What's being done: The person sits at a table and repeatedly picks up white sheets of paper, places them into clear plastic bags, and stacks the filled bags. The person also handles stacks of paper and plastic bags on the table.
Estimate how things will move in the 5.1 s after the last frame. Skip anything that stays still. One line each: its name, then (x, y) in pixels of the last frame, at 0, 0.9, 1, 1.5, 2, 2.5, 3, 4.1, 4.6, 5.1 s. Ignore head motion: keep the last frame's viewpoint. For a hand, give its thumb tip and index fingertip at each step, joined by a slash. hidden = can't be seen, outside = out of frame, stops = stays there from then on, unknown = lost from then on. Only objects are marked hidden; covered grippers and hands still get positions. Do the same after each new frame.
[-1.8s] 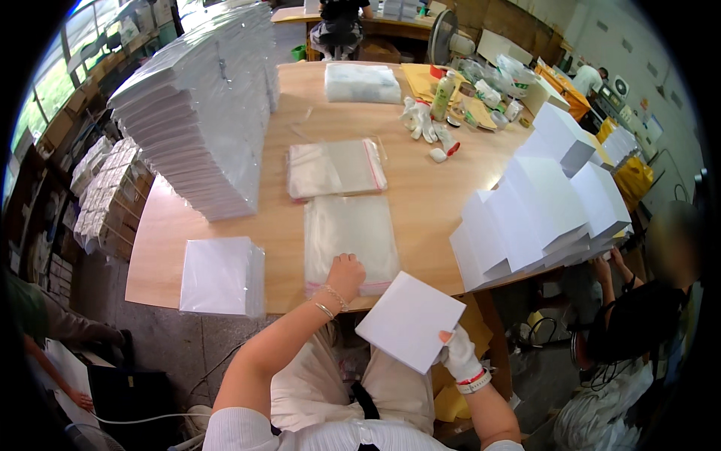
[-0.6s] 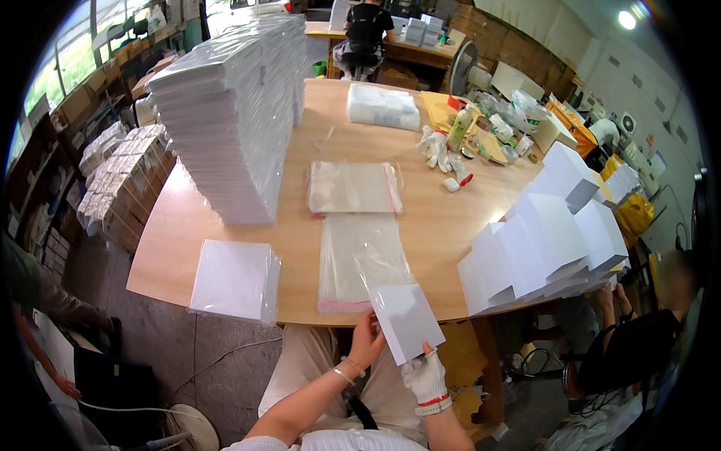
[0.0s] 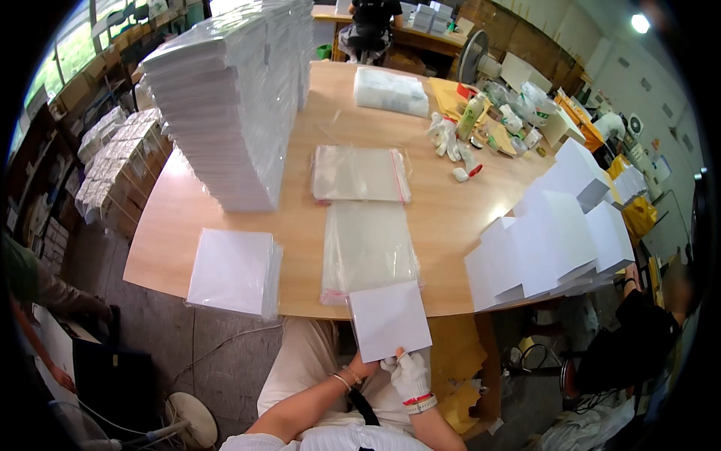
square stack of white paper: (390, 320) (387, 288) (387, 288) (390, 287) (390, 287) (390, 287) (390, 287) (387, 287) (357, 277) (230, 260)
clear plastic bag: (379, 271) (386, 296) (386, 296) (385, 298) (393, 293) (389, 293) (385, 295) (381, 288) (355, 276) (231, 260)
left hand: (383, 352)/(388, 345) (385, 355)/(384, 352) (382, 352)/(381, 349) (362, 348)/(352, 331) (365, 338)/(354, 346) (354, 344)/(367, 348) (340, 346)/(344, 336) (341, 307)/(336, 301) (313, 303)/(307, 286) (185, 273)/(188, 259)
right hand: (402, 347)/(396, 348) (406, 329)/(400, 330) (399, 331)/(394, 333) (424, 335)/(424, 332) (414, 331)/(416, 328) (369, 354)/(372, 350) (461, 378)/(462, 368) (420, 301)/(424, 301) (390, 307)/(389, 309) (263, 295)/(277, 295)

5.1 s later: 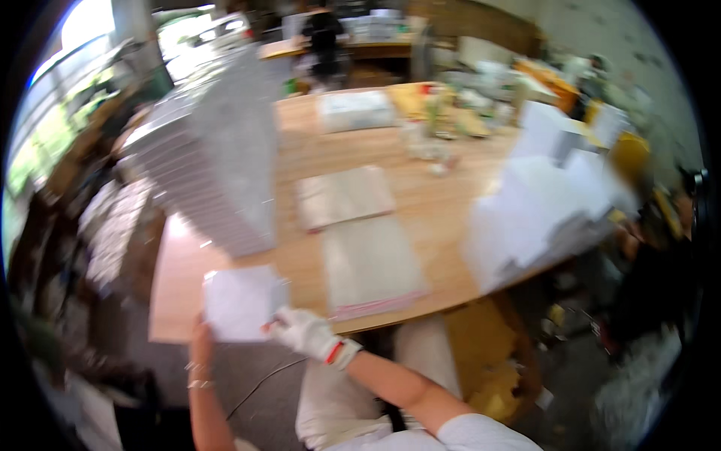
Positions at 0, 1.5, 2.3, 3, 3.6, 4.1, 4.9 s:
square stack of white paper: (546, 192) (535, 210) (529, 212) (461, 323) (415, 299) (416, 304) (402, 322)
left hand: (206, 323)/(206, 311) (541, 270)/(537, 263) (515, 252)/(512, 252) (377, 299)/(375, 291) (359, 279)/(349, 272) (380, 313)/(378, 305) (404, 358)/(407, 347)
right hand: (274, 325)/(287, 323) (564, 272)/(577, 252) (575, 236)/(554, 235) (496, 333)/(486, 320) (441, 303)/(439, 304) (439, 321)/(439, 322) (418, 345)/(416, 344)

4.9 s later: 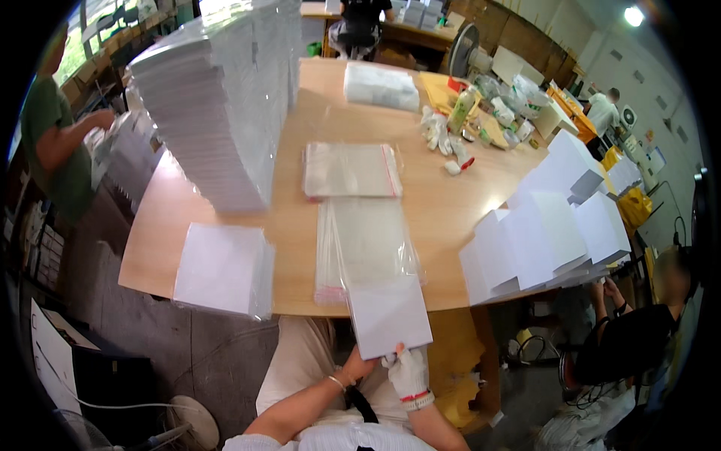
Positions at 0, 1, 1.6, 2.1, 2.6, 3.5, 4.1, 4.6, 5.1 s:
square stack of white paper: (390, 316) (382, 287) (382, 287) (381, 289) (377, 288) (208, 260) (213, 263) stops
clear plastic bag: (376, 262) (382, 295) (375, 295) (373, 290) (373, 289) (209, 260) (214, 263) stops
square stack of white paper: (555, 230) (555, 230) (555, 230) (555, 230) (555, 230) (555, 230) (555, 230) (547, 221) (585, 230)
left hand: (379, 351)/(384, 341) (350, 346)/(360, 351) (335, 341)/(340, 335) (336, 326)/(334, 326) (336, 307)/(333, 307) (159, 273)/(157, 257) (255, 318)/(256, 300) (526, 184)/(507, 191) (581, 206)/(573, 188)
right hand: (401, 343)/(398, 341) (365, 356)/(368, 352) (454, 364)/(454, 352) (419, 317)/(419, 320) (412, 303)/(419, 310) (274, 295)/(283, 294) (580, 219)/(578, 218) (564, 211)/(563, 215) (603, 221)/(592, 214)

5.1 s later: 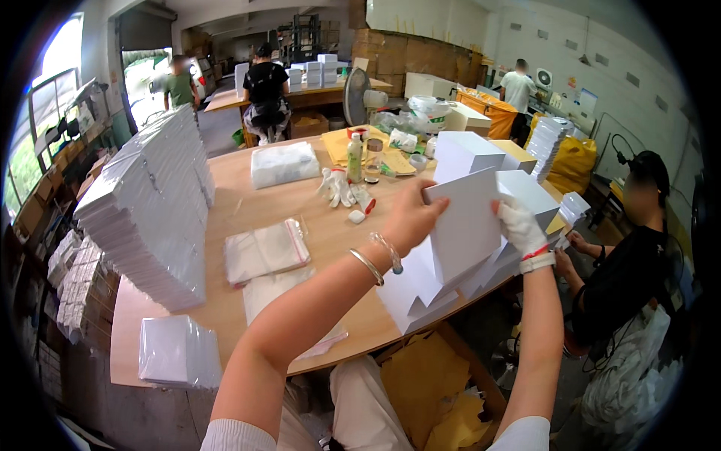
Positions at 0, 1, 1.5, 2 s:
square stack of white paper: (464, 223) (281, 351) (368, 368) (326, 360)
left hand: (445, 203)/(435, 190) (270, 368)/(263, 354) (302, 348)/(298, 335) (291, 332)/(289, 325)
right hand: (496, 200)/(485, 200) (321, 354)/(317, 341) (393, 377)/(388, 364) (357, 354)/(356, 355)

